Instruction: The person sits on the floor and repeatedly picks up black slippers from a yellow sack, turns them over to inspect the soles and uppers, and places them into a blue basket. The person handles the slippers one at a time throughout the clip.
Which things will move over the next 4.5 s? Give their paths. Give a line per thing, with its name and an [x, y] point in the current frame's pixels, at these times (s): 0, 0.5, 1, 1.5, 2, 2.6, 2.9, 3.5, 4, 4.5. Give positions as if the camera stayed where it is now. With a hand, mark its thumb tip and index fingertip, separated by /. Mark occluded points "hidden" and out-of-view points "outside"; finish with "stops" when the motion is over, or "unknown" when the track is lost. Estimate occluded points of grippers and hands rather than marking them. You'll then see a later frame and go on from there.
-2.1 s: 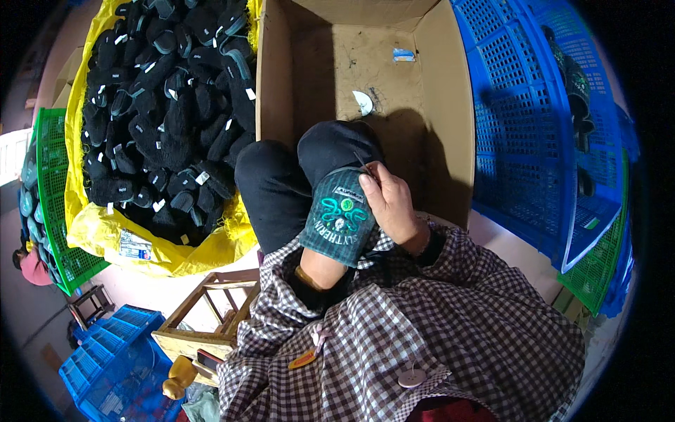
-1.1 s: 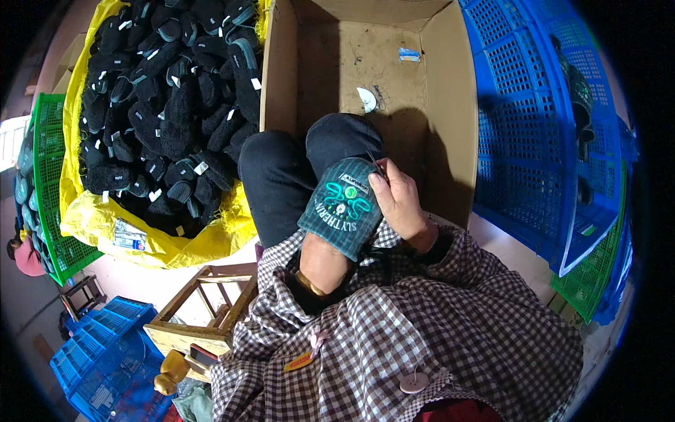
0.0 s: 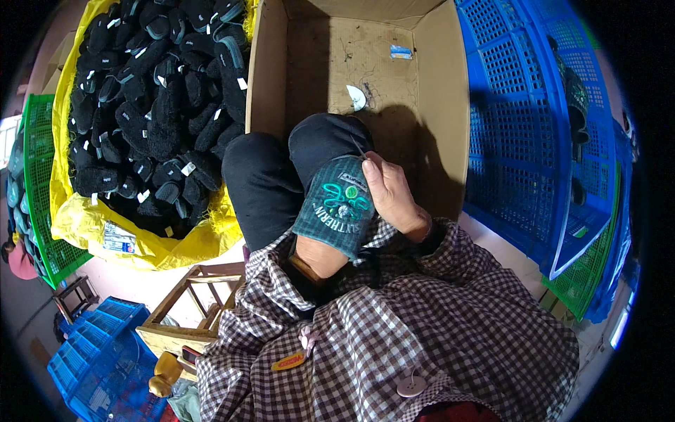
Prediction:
green plaid slipper with black fleece lining: [336, 209] [334, 211] [342, 216] [346, 217] [346, 201] [347, 189] [343, 196] [353, 196] [346, 228] [347, 192]
small red-handled thread snips: [364, 155] [371, 167] [370, 162] [373, 160] [366, 151] [357, 140] [355, 141] [425, 145] [406, 161] [422, 109]
left hand: [359, 212]/[369, 185] [345, 227]/[356, 205] [366, 220]/[369, 186] [349, 240]/[358, 213] [377, 194]/[381, 172] [367, 120]/[363, 100] [369, 138]/[366, 119] [306, 252]/[290, 223] [315, 260]/[309, 210] [309, 239]/[291, 190]
right hand: [364, 161]/[360, 166] [358, 172]/[362, 166] [350, 185]/[351, 173] [358, 172]/[359, 173] [354, 150]/[364, 165] [357, 148]/[356, 159] [352, 152]/[362, 161] [397, 163]/[390, 144] [402, 208]/[372, 161] [413, 108]/[390, 110]

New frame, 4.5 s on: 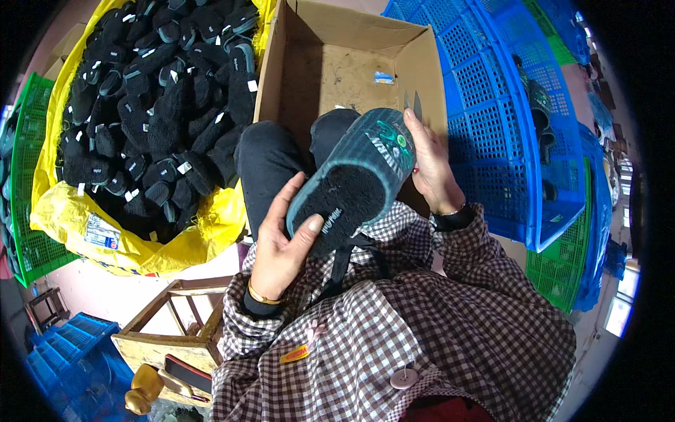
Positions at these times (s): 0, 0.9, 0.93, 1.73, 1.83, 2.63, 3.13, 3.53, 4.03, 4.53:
green plaid slipper with black fleece lining: [197, 171] [197, 171] [197, 171] [199, 169] [197, 166] [219, 213] [343, 221] [359, 229] [362, 227] [356, 227]
small red-handled thread snips: [415, 112] [418, 123] [423, 121] [396, 161] [390, 165] [346, 195] [391, 191] [388, 205] [389, 203] [394, 184]
left hand: [322, 218]/[302, 176] [279, 181]/[280, 183] [279, 185]/[281, 187] [212, 172]/[188, 176] [211, 167]/[185, 171] [222, 253]/[218, 228] [330, 269]/[311, 231] [358, 207]/[351, 203] [359, 192]/[350, 194] [324, 169]/[324, 159]
right hand: [407, 111]/[387, 114] [408, 128]/[400, 139] [416, 133]/[409, 133] [381, 154]/[374, 165] [383, 158]/[376, 168] [325, 214]/[317, 184] [382, 226]/[369, 200] [381, 233]/[369, 204] [391, 211]/[403, 201] [391, 201]/[394, 190]

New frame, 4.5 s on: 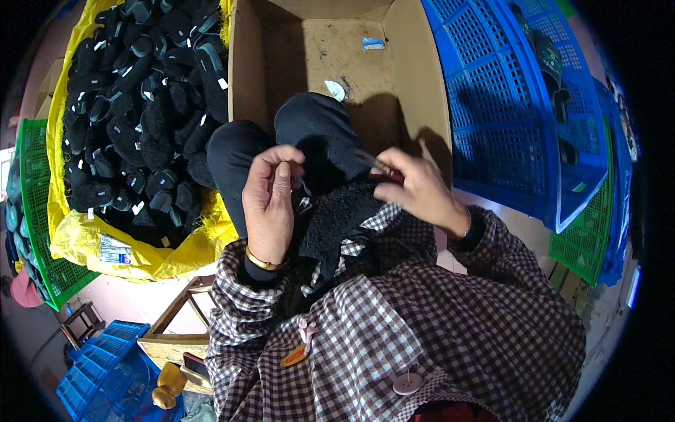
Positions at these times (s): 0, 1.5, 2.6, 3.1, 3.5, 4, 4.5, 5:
green plaid slipper with black fleece lining: [332, 219] [355, 160] [315, 159] [297, 172] [295, 180] [280, 185] [281, 189] [301, 182]
small red-handled thread snips: [378, 166] [398, 104] [356, 183] [319, 212] [316, 170] [292, 142] [299, 138] [329, 119]
left hand: [291, 165]/[292, 153] [352, 146]/[338, 115] [299, 149]/[308, 151] [293, 156]/[295, 155] [279, 185]/[267, 178] [286, 212]/[269, 178] [300, 237]/[274, 200] [321, 215]/[293, 196]
right hand: [375, 185]/[379, 171] [374, 147]/[372, 123] [338, 200]/[350, 153] [318, 219]/[318, 175] [300, 204]/[310, 169] [283, 183]/[275, 166] [289, 180]/[289, 167] [315, 162]/[317, 140]

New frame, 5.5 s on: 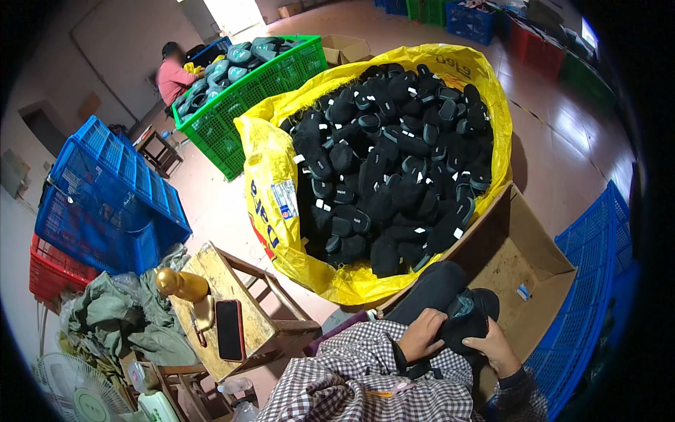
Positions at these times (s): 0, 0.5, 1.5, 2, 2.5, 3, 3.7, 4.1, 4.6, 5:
green plaid slipper with black fleece lining: [462, 320] [463, 318] [441, 315] [449, 320] [435, 317] [437, 316] [442, 364] [443, 358] [442, 356] [451, 345]
small red-handled thread snips: hidden hidden [468, 303] [471, 331] [444, 324] [456, 315] [459, 355] [454, 349] [454, 352] [463, 342]
left hand: [442, 341]/[446, 317] [444, 335]/[449, 315] [450, 377]/[444, 373] [432, 336]/[433, 312] [430, 339]/[430, 325] [433, 346]/[433, 312] [416, 370]/[452, 348] [421, 361]/[451, 337] [422, 352]/[442, 336] [439, 335]/[450, 324]
right hand: [465, 340]/[470, 319] [462, 328]/[467, 313] [437, 327]/[443, 313] [452, 336]/[466, 331] [433, 335]/[444, 320] [442, 322]/[445, 313] [435, 379]/[456, 344] [436, 376]/[462, 342] [440, 365]/[465, 344] [456, 341]/[475, 333]

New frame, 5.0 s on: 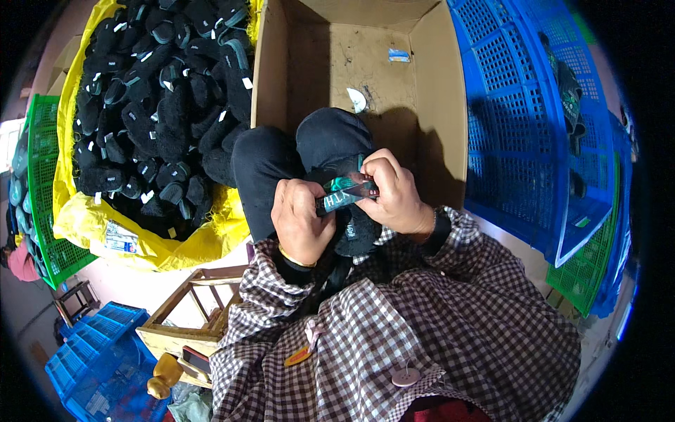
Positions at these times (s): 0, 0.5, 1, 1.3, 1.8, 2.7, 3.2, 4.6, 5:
green plaid slipper with black fleece lining: [348, 209] [334, 191] [333, 205] [342, 202] [338, 205] [335, 210] [335, 210] [343, 198] [345, 219]
small red-handled thread snips: [361, 189] [362, 176] [395, 150] [374, 147] [368, 142] [355, 149] [365, 154] [375, 138] [370, 164]
left hand: [324, 209]/[316, 195] [312, 178]/[297, 149] [317, 194]/[305, 172] [308, 226]/[312, 212] [321, 249]/[327, 222] [354, 229]/[365, 197] [360, 212]/[366, 183] [367, 204]/[378, 175] [371, 223]/[376, 194]
right hand: [354, 191]/[364, 170] [339, 183]/[353, 167] [366, 170]/[375, 155] [352, 157]/[366, 163] [368, 151]/[369, 163] [362, 157]/[362, 165] [362, 154]/[368, 166] [383, 147]/[373, 152] [353, 183]/[368, 175]

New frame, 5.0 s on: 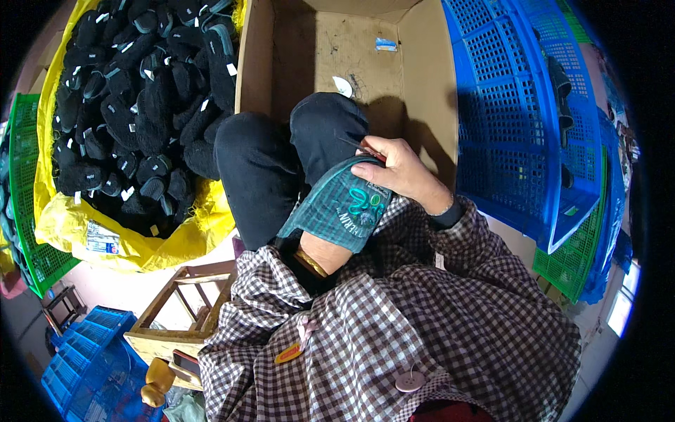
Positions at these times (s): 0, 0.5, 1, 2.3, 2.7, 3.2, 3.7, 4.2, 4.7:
green plaid slipper with black fleece lining: [337, 208] [336, 209] [341, 204] [590, 80] hidden hidden hidden hidden hidden
inside-out black fleece slipper: [220, 66] [220, 66] [220, 66] [220, 66] [221, 55] [169, 102] [254, 199] [351, 226] [356, 224]
small red-handled thread snips: [365, 149] [377, 149] [388, 125] [519, 107] [382, 168] [378, 160] [347, 154] [391, 186] [389, 173]
left hand: [366, 211]/[370, 181] [330, 237]/[329, 211] [291, 238]/[266, 205] [205, 164]/[208, 157] [242, 64]/[212, 64] [165, 107]/[168, 105] [228, 228]/[252, 213] [339, 214]/[331, 200] [334, 187]/[330, 188]
right hand: [349, 168]/[363, 161] [358, 158]/[369, 161] [382, 135]/[371, 148] [524, 107]/[512, 107] [361, 155]/[368, 162] [361, 154]/[367, 157] [329, 196]/[320, 156] [383, 208]/[367, 172] [394, 182]/[410, 172]

